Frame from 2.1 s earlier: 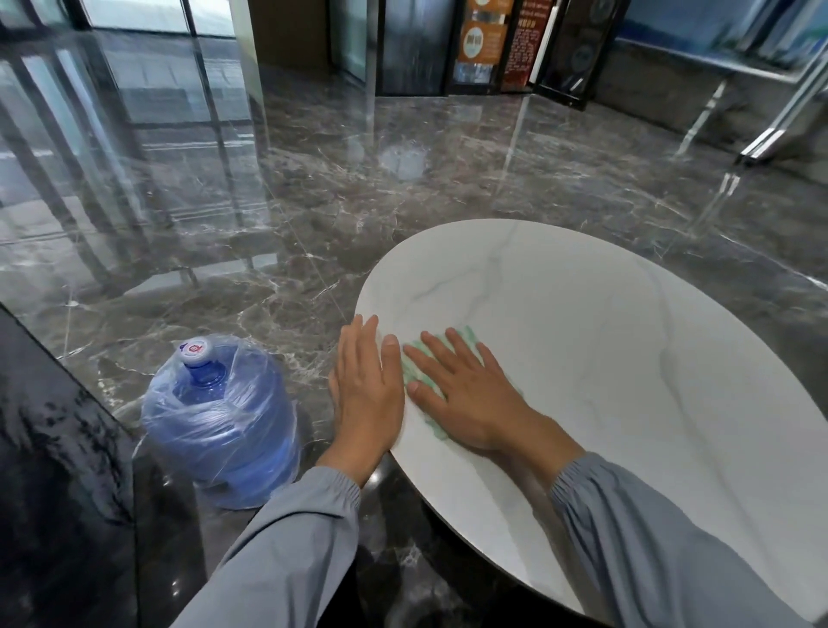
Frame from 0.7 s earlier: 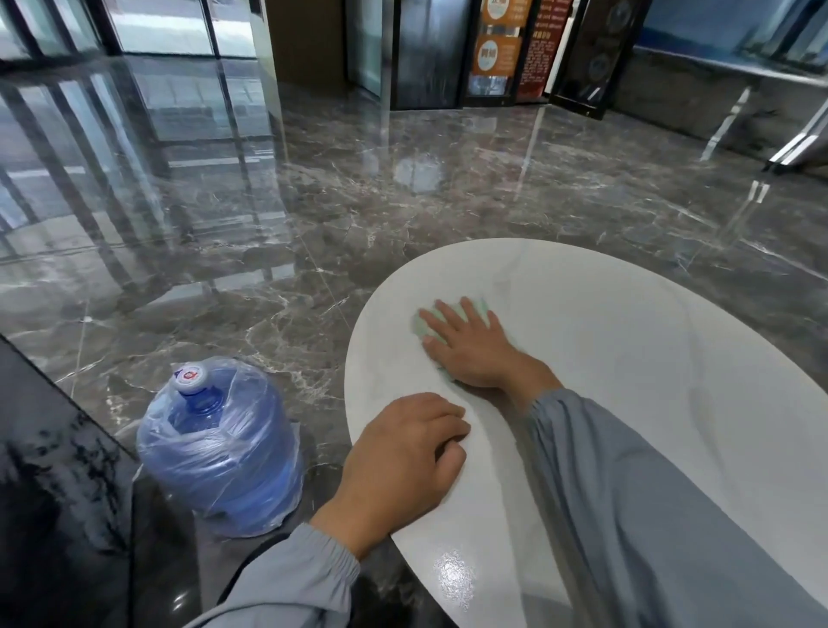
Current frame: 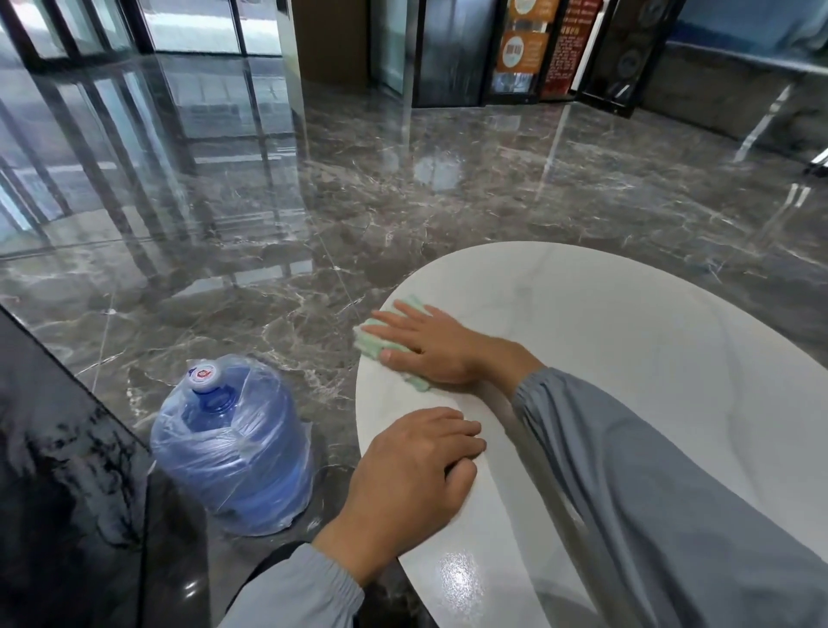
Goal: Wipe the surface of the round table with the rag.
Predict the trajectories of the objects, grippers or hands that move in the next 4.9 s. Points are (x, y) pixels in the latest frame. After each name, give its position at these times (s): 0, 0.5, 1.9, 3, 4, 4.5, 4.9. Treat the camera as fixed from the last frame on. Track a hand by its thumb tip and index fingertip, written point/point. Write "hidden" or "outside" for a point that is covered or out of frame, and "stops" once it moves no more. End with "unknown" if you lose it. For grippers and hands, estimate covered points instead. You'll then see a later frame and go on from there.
light green rag: (400, 343) (500, 342) (668, 368) (790, 389) (692, 354) outside outside
left hand: (466, 463)/(486, 451) (464, 455)/(481, 447) (559, 477)/(553, 449) (560, 479)/(557, 449) (562, 471)/(560, 440) stops
right hand: (384, 348)/(367, 321) (475, 343)/(473, 312) (628, 358)/(636, 336) (747, 369)/(758, 353) (663, 340)/(667, 322) (822, 435)/outside outside

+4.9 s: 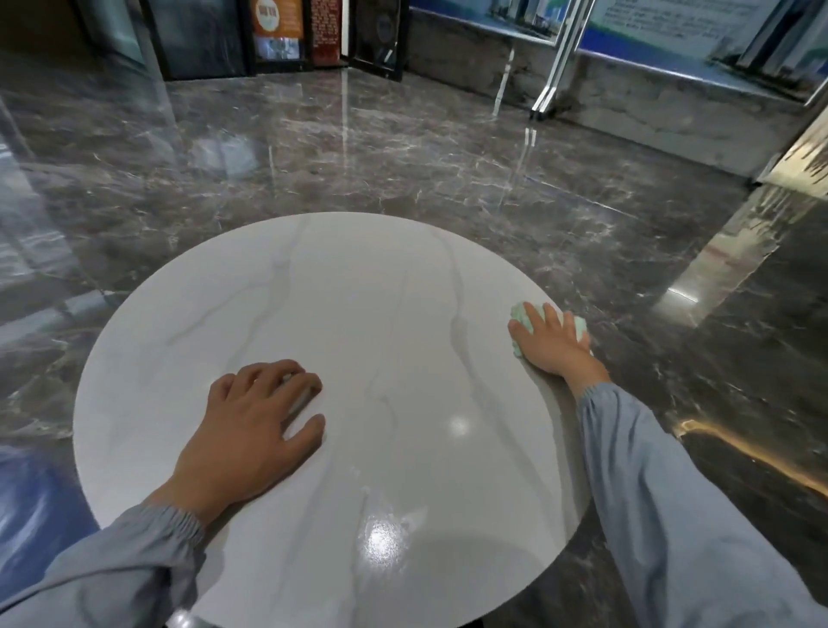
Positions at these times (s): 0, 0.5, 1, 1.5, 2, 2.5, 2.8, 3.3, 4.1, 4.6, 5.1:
light green rag: (549, 331) (415, 315) (495, 285) (339, 247) (449, 245) (389, 234) (433, 232) (258, 243) (204, 266) (158, 330) (213, 346)
left hand: (315, 420)/(314, 393) (318, 421)/(316, 393) (335, 371)/(332, 346) (334, 369)/(328, 343) (336, 371)/(331, 346) (336, 372)/(330, 345) (338, 373)/(331, 345) (339, 370)/(331, 344) (251, 360)/(244, 368) (153, 386)/(155, 392) (145, 389)/(139, 383)
right hand: (514, 324)/(527, 305) (384, 321)/(389, 294) (470, 278)/(479, 264) (315, 250)/(321, 235) (422, 243)/(434, 231) (364, 230)/(372, 221) (408, 231)/(417, 220) (238, 246)/(232, 231) (174, 280)/(165, 260) (131, 356)/(102, 330) (179, 376)/(162, 343)

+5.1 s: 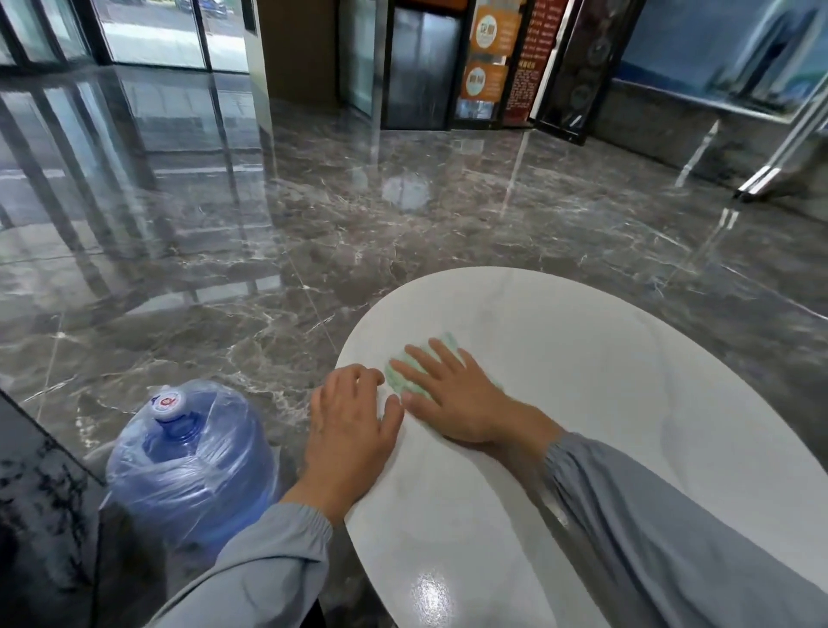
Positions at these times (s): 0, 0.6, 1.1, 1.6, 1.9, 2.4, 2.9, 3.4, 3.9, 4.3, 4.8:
light green rag: (435, 375) (440, 333) (455, 462) (444, 318) (442, 337) (460, 584) (452, 481) (436, 441) (469, 581) (494, 560) (555, 543)
left hand: (388, 399)/(378, 390) (394, 398)/(385, 400) (394, 402)/(386, 405) (389, 397)/(382, 397) (388, 396)/(383, 396) (389, 396)/(384, 395) (381, 390)/(381, 400) (371, 389)/(380, 397) (381, 388)/(377, 398) (385, 397)/(377, 403) (389, 404)/(378, 406)
right hand: (406, 394)/(395, 359) (412, 338)/(411, 312) (421, 480)/(412, 426) (417, 315)/(420, 297) (416, 341)/(415, 315) outside/(394, 554) (408, 496)/(403, 439) (396, 441)/(397, 398) (426, 603)/(415, 528) (440, 564)/(442, 493) (508, 537)/(510, 476)

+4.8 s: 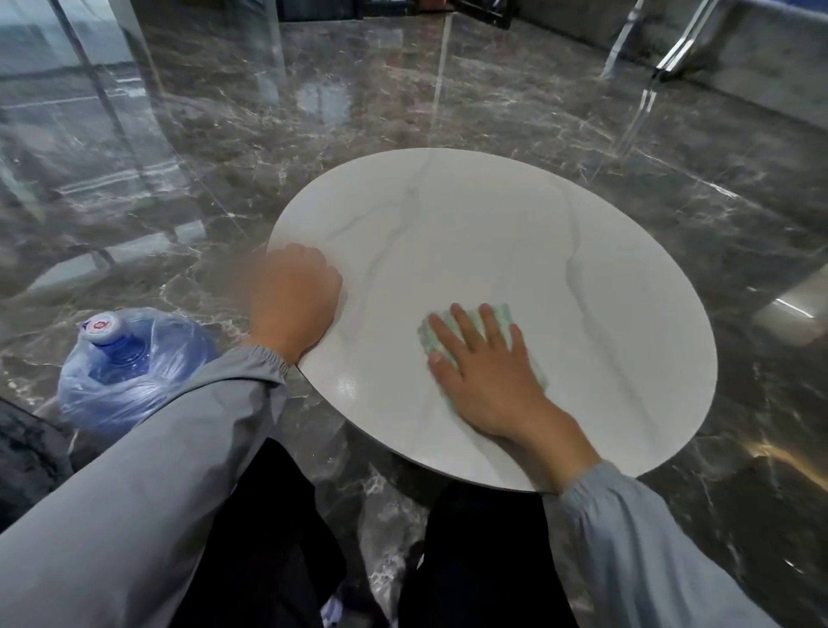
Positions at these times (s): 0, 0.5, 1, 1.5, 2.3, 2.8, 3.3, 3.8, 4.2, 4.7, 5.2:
light green rag: (476, 350) (532, 356) (602, 386) (597, 437) (578, 431) (659, 410) (661, 384) (577, 325) (571, 339) (522, 352) (609, 346)
left hand: (323, 272)/(314, 278) (333, 275)/(318, 281) (422, 350)/(415, 346) (422, 349)/(416, 343) (423, 355)/(413, 344) (425, 354)/(415, 343) (426, 357)/(414, 345) (430, 354)/(418, 340) stops
right hand: (438, 351)/(438, 310) (493, 350)/(496, 313) (561, 373)/(569, 334) (570, 429)/(565, 385) (539, 423)/(539, 375) (621, 393)/(625, 354) (634, 366)/(635, 336) (544, 319)/(543, 290) (547, 337)/(545, 304) (491, 357)/(489, 316) (579, 335)/(587, 305)

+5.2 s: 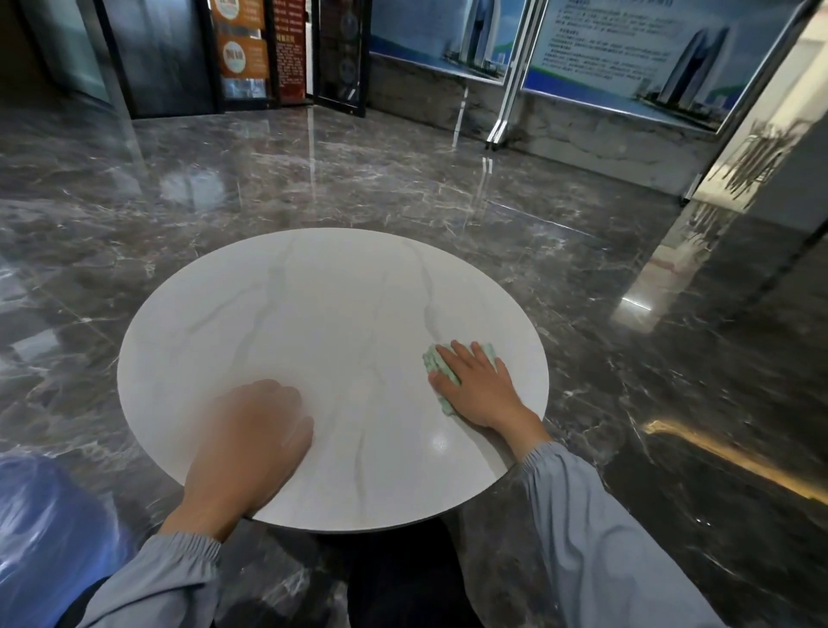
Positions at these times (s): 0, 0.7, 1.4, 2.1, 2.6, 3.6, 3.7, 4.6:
light green rag: (463, 374) (520, 340) (459, 329) (368, 330) (455, 305) (368, 268) (306, 275) (407, 248)
left hand: (303, 421)/(294, 409) (306, 420)/(296, 407) (299, 420)/(284, 415) (292, 421)/(285, 416) (324, 360)/(319, 356) (324, 347)/(315, 338) stops
right hand: (436, 371)/(441, 344) (493, 333)/(502, 317) (437, 326)/(441, 308) (345, 330)/(342, 309) (430, 301)/(435, 286) (346, 266)/(347, 255) (282, 277)/(279, 263) (386, 246)/(392, 239)

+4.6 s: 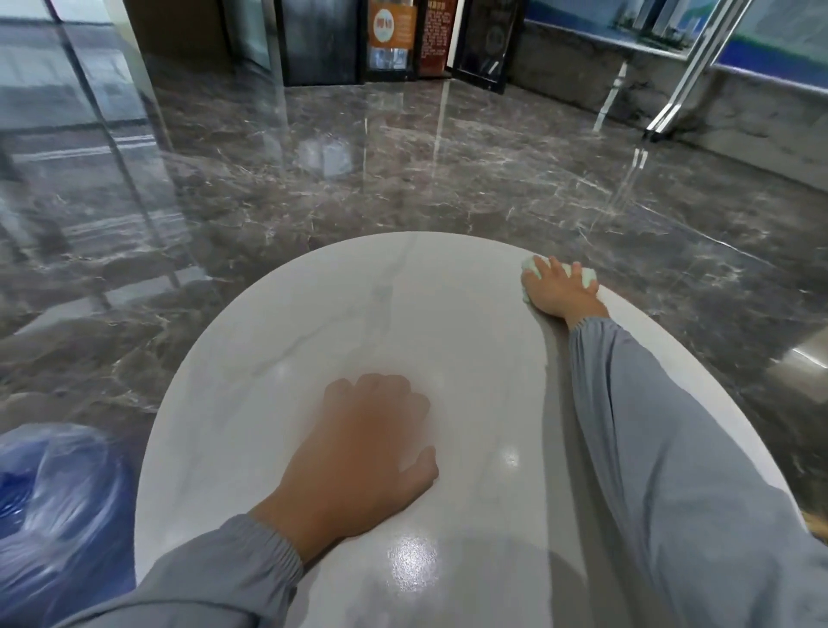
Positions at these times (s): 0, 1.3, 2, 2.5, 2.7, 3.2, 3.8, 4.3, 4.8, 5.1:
light green rag: (559, 280) (508, 253) (322, 334) (467, 357) (331, 464) (452, 442) (392, 559) (292, 624) (260, 466) (237, 496)
left hand: (429, 451)/(415, 425) (430, 452)/(417, 424) (410, 454)/(403, 441) (256, 538)/(268, 517) (204, 528)/(202, 512) (229, 527)/(225, 523) (209, 530)/(206, 484) (147, 534)/(161, 480) (94, 549)/(123, 477) (86, 551)/(109, 477)
right hand: (531, 274)/(538, 261) (481, 241)/(486, 236) (296, 348)/(279, 320) (428, 354)/(430, 322) (280, 494)/(270, 433) (408, 444)/(410, 394) (345, 582)/(333, 499) outside/(202, 583) (204, 481)/(204, 423) (173, 529)/(165, 462)

